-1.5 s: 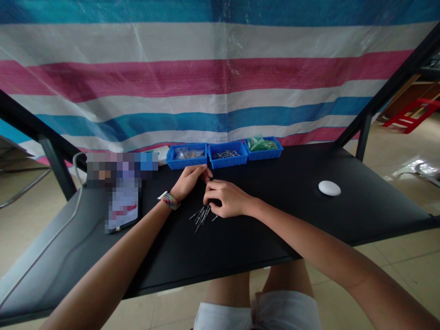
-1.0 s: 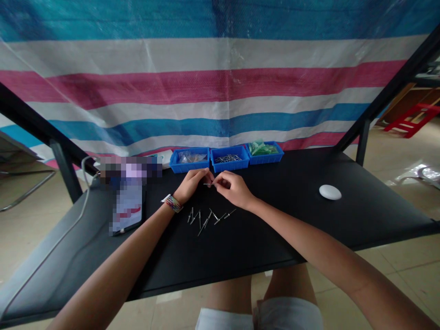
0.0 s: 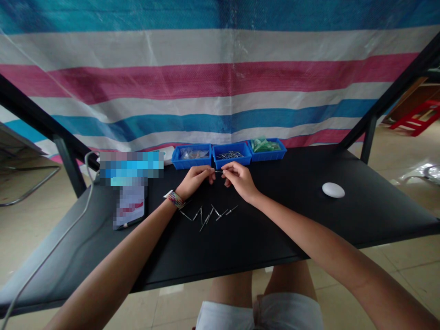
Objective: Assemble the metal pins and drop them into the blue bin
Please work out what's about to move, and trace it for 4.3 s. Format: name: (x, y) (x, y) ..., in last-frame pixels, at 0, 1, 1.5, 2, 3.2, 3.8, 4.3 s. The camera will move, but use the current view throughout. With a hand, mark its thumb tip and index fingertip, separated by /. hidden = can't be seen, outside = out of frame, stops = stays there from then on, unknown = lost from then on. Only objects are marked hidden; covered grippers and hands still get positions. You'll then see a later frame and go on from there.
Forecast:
thin metal pin: (219, 171) (219, 172) (218, 172) (218, 173) (246, 150) hidden hidden
right hand: (223, 172)/(222, 170) (222, 168)/(223, 177) (222, 173)/(223, 173) (221, 170)/(223, 176) (251, 151)/(248, 152) (226, 174)/(234, 182) (210, 213)/(203, 211)

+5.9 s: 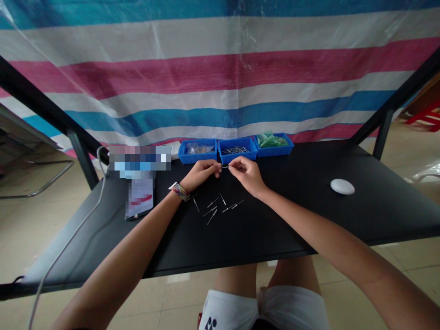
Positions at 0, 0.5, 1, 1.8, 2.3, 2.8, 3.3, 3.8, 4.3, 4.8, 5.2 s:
thin metal pin: hidden hidden hidden hidden hidden hidden hidden hidden hidden (217, 176) (226, 168)
thin metal pin: (196, 204) (196, 204) (196, 204) (196, 204) (196, 204) (196, 204) (196, 204) (196, 199) (204, 194) stops
left hand: (223, 165)/(220, 174) (221, 166)/(220, 173) (222, 163)/(222, 174) (221, 163)/(222, 173) (221, 161)/(222, 173) (219, 160)/(221, 171) (213, 156)/(217, 165) (214, 156)/(216, 166) (215, 156)/(217, 167) (217, 160)/(219, 170) (221, 166)/(221, 169)
right hand: (229, 167)/(230, 168) (229, 165)/(230, 167) (228, 167)/(231, 167) (229, 164)/(231, 166) (230, 162)/(232, 167) (251, 149)/(248, 145) (201, 221)/(192, 204) (203, 213)/(196, 204) (217, 193)/(212, 198) (221, 180)/(216, 182) (230, 166)/(232, 163)

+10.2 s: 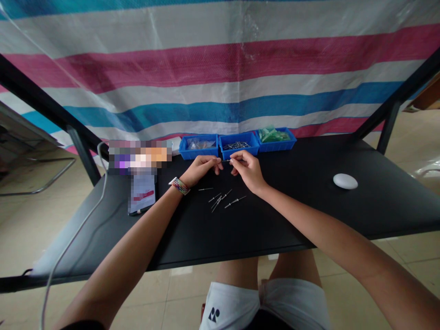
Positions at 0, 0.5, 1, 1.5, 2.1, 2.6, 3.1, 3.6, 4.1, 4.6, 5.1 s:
thin metal pin: (206, 189) (206, 189) (206, 189) (206, 189) (206, 189) (206, 189) (206, 189) (208, 187) (214, 181) (220, 176) (220, 179)
right hand: (230, 159)/(231, 159) (228, 160)/(231, 161) (229, 158)/(231, 165) (227, 163)/(230, 164) (236, 158)/(231, 159) (241, 159)/(233, 146) (216, 193)/(208, 187) (215, 195)/(211, 193) (221, 183)/(219, 187) (230, 174)/(228, 178) (226, 177)/(224, 180)

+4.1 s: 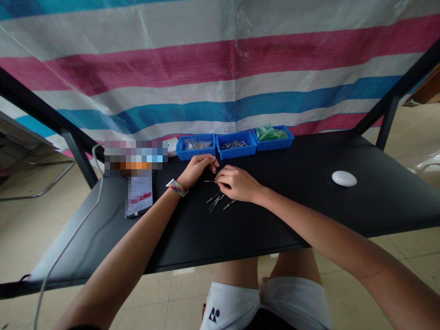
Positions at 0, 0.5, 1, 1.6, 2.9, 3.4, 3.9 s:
thin metal pin: (211, 182) (218, 176) (218, 180) (223, 169) (223, 162) stops
right hand: (219, 183)/(217, 188) (228, 174)/(226, 178) (223, 177)/(222, 180) (229, 169)/(229, 169) (226, 163)/(228, 164) (226, 159)/(228, 167) (227, 163)/(228, 162)

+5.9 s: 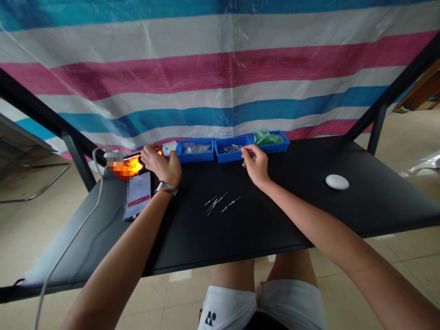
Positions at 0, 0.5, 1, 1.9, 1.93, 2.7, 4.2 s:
thin metal pin: hidden hidden hidden (212, 193) (213, 193) (224, 166) (220, 164)
left hand: (171, 154)/(162, 149) (177, 155)/(169, 148) (181, 155)/(176, 148) (184, 155)/(181, 148) (184, 155)/(181, 148) (211, 169)/(211, 169) (215, 166)/(214, 169)
right hand: (242, 147)/(242, 152) (243, 145)/(241, 149) (241, 152)/(235, 150) (215, 192)/(214, 197) (215, 191)/(214, 196) (223, 167)/(223, 167) (225, 164)/(224, 163)

